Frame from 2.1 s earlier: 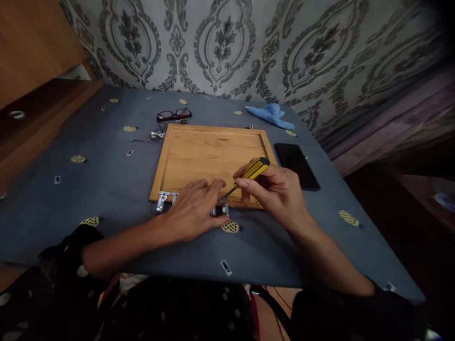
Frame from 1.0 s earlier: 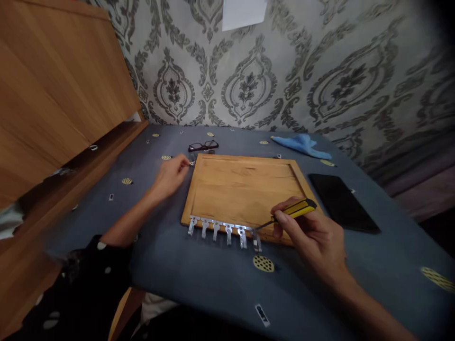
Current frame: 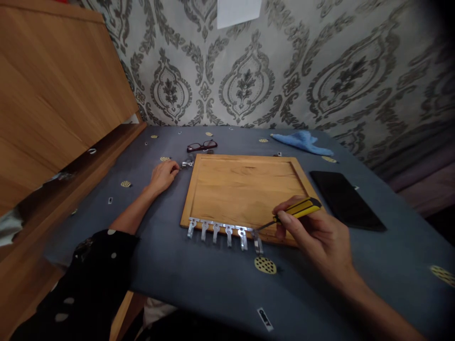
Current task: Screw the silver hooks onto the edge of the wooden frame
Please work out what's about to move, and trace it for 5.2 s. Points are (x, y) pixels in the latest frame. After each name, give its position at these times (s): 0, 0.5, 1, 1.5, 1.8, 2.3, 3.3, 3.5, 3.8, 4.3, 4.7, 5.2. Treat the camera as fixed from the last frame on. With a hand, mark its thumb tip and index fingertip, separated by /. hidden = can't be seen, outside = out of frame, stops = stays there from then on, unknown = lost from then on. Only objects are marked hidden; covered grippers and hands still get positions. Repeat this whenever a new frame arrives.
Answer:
yellow and black screwdriver: (289, 215) (291, 215) (293, 214) (295, 213) (298, 215) (300, 213) (302, 212) (301, 213) (300, 213) (298, 213) (314, 215) (305, 216)
small dark screw: hidden hidden hidden (197, 179) (241, 224) (255, 232) stops
left hand: (182, 171)/(179, 165) (179, 170)/(177, 165) (176, 166)/(175, 164) (198, 181)/(196, 178) (244, 225)/(244, 223) (255, 230)/(261, 224) (258, 234)/(263, 223) (259, 233)/(262, 222) (260, 227)/(262, 215) (259, 255)/(263, 217) (259, 252)/(260, 218) (258, 251)/(260, 219)
right hand: (278, 211)/(276, 218) (279, 212)/(279, 220) (279, 212)/(277, 218) (279, 212)/(279, 218) (279, 211)/(282, 218) (281, 211)/(281, 222) (281, 214)/(281, 222) (281, 213)/(282, 224) (280, 212)/(280, 221) (281, 213)/(280, 219) (292, 215)/(287, 217) (289, 215)/(285, 227)

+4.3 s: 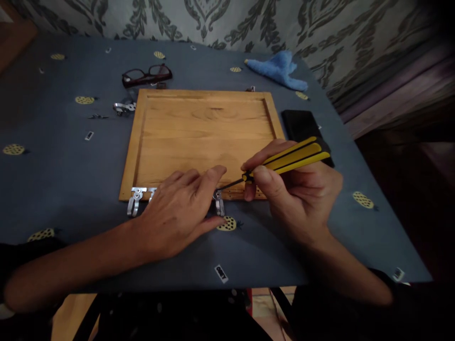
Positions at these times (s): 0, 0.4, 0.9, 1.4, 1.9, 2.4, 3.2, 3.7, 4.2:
yellow and black screwdriver: (275, 165) (305, 167) (287, 169) (282, 173) (269, 178) (274, 185) (270, 187) (271, 191) (266, 189)
right hand: (249, 168)/(246, 176) (268, 170)/(258, 174) (261, 170)/(254, 188) (253, 177)/(249, 187) (230, 191)/(238, 180) (237, 193)/(246, 179) (252, 201)/(245, 173) stops

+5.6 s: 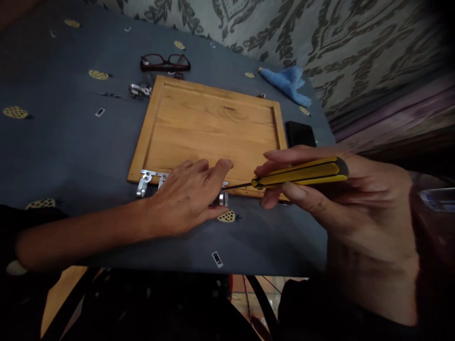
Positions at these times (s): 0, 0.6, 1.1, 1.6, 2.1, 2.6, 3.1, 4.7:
right hand: (271, 186)/(274, 163) (263, 190)/(279, 175) (255, 191)/(271, 175) (261, 191)/(275, 164) (266, 191)/(274, 147) (278, 189)/(282, 155) (270, 191)/(280, 168) (236, 206)/(234, 182)

